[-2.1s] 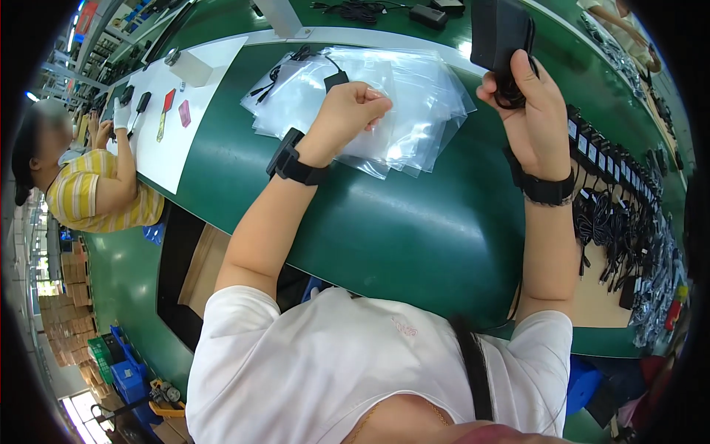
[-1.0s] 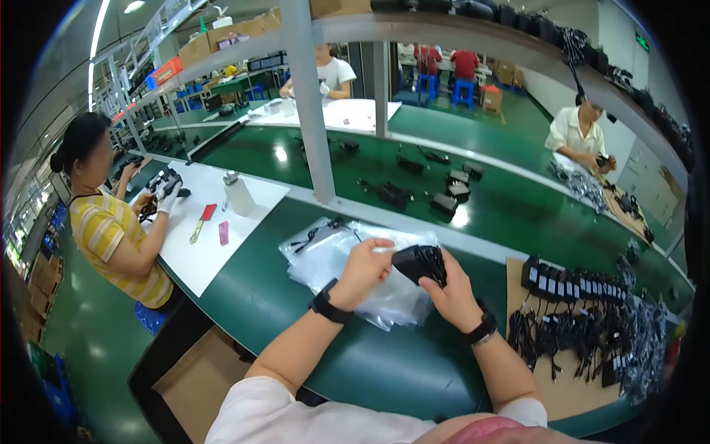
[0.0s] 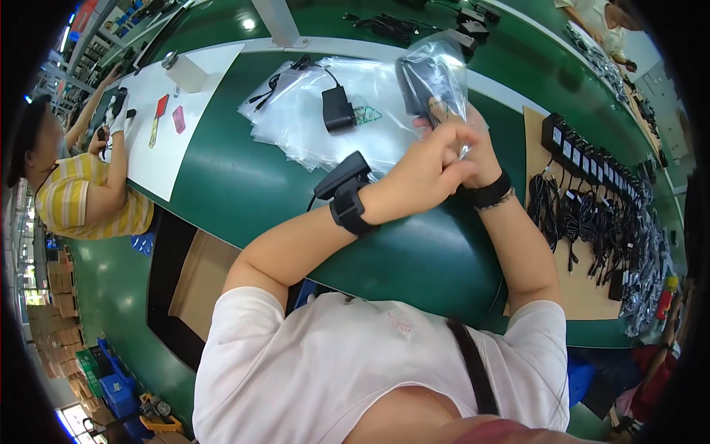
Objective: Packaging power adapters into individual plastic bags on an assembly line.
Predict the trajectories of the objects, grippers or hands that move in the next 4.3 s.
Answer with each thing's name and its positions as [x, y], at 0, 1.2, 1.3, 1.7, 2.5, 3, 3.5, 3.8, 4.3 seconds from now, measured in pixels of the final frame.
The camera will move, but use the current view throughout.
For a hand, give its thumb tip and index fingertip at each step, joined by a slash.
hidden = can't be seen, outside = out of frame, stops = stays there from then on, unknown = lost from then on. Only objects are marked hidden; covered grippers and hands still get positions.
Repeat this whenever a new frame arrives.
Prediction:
black power adapter with cable: [422, 87] [452, 78] [454, 81] [439, 85] [387, 71] [391, 76] [432, 115] [441, 123] [438, 126]
clear plastic bag: [435, 80] [462, 94] [470, 101] [459, 105] [426, 73] [440, 57] [455, 118] [448, 109] [444, 114]
left hand: [470, 168]/[472, 138] [429, 43]/outside [437, 56]/[405, 10] [438, 78]/[457, 90] [414, 70]/[415, 61] [410, 69]/[413, 55] [441, 98]/[436, 81] [428, 86]/[432, 89] [423, 78]/[425, 90]
right hand: [433, 109]/[431, 83] [459, 90]/[464, 65] [457, 99]/[461, 69] [446, 104]/[462, 71] [477, 85]/[497, 51] [504, 84]/[495, 64] [455, 102]/[456, 96] [469, 89]/[451, 82] [462, 93]/[443, 87]

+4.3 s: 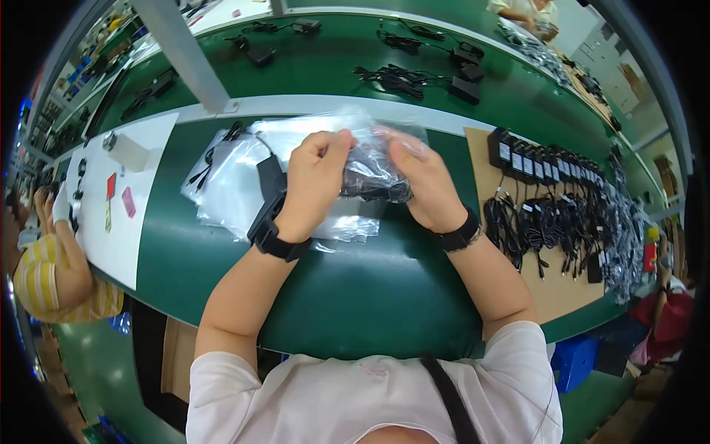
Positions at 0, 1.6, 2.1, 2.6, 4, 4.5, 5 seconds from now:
black power adapter with cable: [375, 175] [559, 125] stops
clear plastic bag: [379, 161] [559, 124] stops
black power adapter with cable: [465, 91] [526, 84] [622, 247] [586, 253] [626, 243] [413, 177] [452, 104]
right hand: [393, 145]/[372, 140] [534, 56]/[533, 62] [636, 216]/[638, 218] [600, 229]/[603, 234] [636, 236]/[629, 229] [469, 113]/[455, 44] [455, 123]/[467, 65]

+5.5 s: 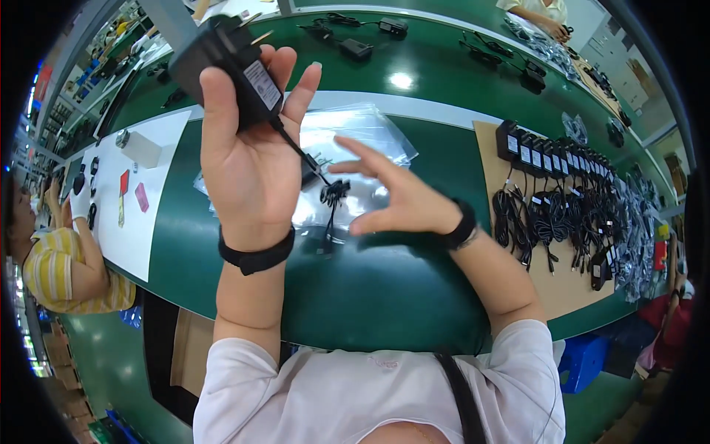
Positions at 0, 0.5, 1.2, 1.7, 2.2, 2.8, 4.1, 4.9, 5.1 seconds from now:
black power adapter with cable: [231, 73] [356, 160] [342, 157] [353, 199] [325, 150] [444, 89] [502, 74] [364, 107] [336, 131]
left hand: [200, 81]/[248, 50] [373, 158]/[356, 134] [378, 167]/[346, 142] [388, 198]/[353, 165] [362, 144]/[324, 126] [387, 137]/[372, 104] [297, 167]/[285, 160] [320, 156]/[304, 162] [345, 168]/[325, 174]
right hand: [357, 234]/[344, 139] [397, 127]/[381, 117] [388, 153]/[364, 122] [379, 156]/[358, 160] [394, 150]/[371, 135] [435, 122]/[455, 76] [518, 95]/[535, 63] [375, 125]/[366, 100] [346, 149]/[343, 122]

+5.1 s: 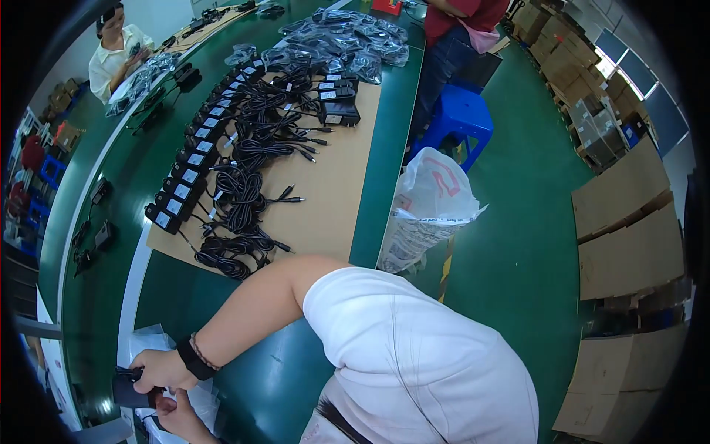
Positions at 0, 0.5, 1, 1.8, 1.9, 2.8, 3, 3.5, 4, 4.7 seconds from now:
black power adapter with cable: [133, 388] [156, 408] [110, 386] [111, 398] [132, 426] [127, 442] [127, 443] outside [137, 422] [147, 421]
clear plastic bag: [166, 400] [166, 408] [109, 377] [114, 381] [130, 412] [123, 412] [121, 416] [102, 408] [125, 403] [138, 414]
left hand: [166, 380]/[171, 395] [141, 407]/[142, 410] [155, 376]/[154, 380] [113, 404]/[106, 416] [104, 418]/[97, 418] [132, 408]/[125, 402] [127, 410]/[119, 409] [128, 412]/[117, 408] [135, 394]/[128, 384] [133, 408]/[140, 407]
right hand: [143, 391]/[129, 376] [169, 400]/[147, 391] [134, 365]/[126, 360] [125, 382]/[97, 353] [138, 398]/[109, 377] [129, 379]/[102, 357] [132, 387]/[104, 352] [119, 387]/[103, 368] [137, 388]/[132, 385] [126, 385]/[129, 388]

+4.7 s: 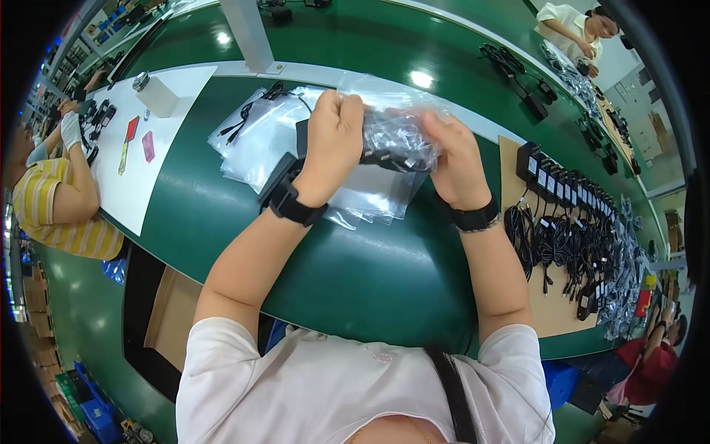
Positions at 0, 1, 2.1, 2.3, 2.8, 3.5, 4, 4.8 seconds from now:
black power adapter with cable: [394, 144] [554, 126] stops
clear plastic bag: [394, 128] [552, 125] stops
black power adapter with cable: [535, 107] [538, 115] [519, 112] [411, 82] [350, 80] [377, 84] [356, 97] [440, 76]
left hand: [357, 103]/[355, 112] [324, 99]/[332, 87] [467, 167]/[471, 110] [442, 101]/[431, 66] [363, 60]/[367, 49] [407, 88]/[382, 73] [399, 100]/[364, 64] [421, 127]/[403, 93]
right hand: [420, 116]/[396, 109] [537, 113]/[543, 92] [543, 55]/[550, 13] [475, 69]/[480, 32] [414, 100]/[407, 81] [396, 126]/[406, 74] [409, 104]/[378, 110] [442, 93]/[454, 62]

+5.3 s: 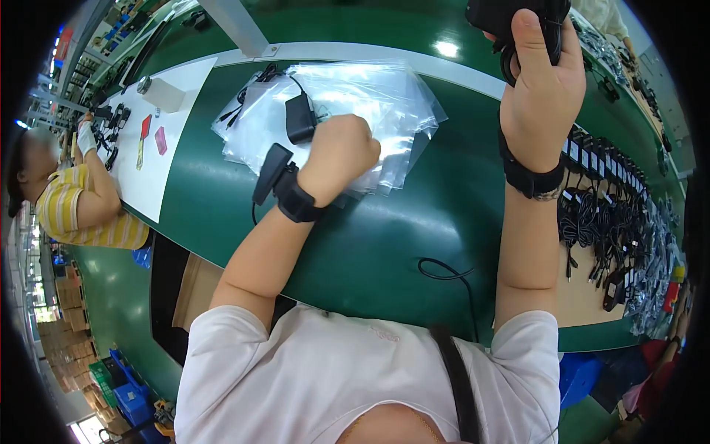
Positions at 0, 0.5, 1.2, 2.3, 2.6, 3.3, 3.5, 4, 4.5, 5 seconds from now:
black power adapter with cable: [516, 22] [497, 4] [422, 61] [368, 119] [378, 68] [368, 69] [346, 102] [334, 110] [297, 96] [306, 105]
clear plastic bag: hidden [347, 128] [362, 125] [359, 130] [364, 71] [386, 78] [383, 110] [378, 123] [340, 92] [356, 86]
left hand: [367, 137]/[358, 135] [308, 120]/[298, 121] [357, 152]/[347, 140] [374, 139]/[373, 134] [376, 124]/[373, 113] [410, 154]/[391, 121] [316, 86]/[309, 57] [354, 113]/[362, 101] [317, 103]/[308, 85] [324, 103]/[318, 86]
right hand: [534, 3]/outside [514, 15]/outside [443, 62]/[428, 51] [373, 131]/[372, 120] [390, 90]/[391, 74] [368, 89]/[405, 41] [364, 112]/[368, 78] [362, 121]/[366, 78] [377, 100]/[399, 59] [378, 98]/[348, 86]

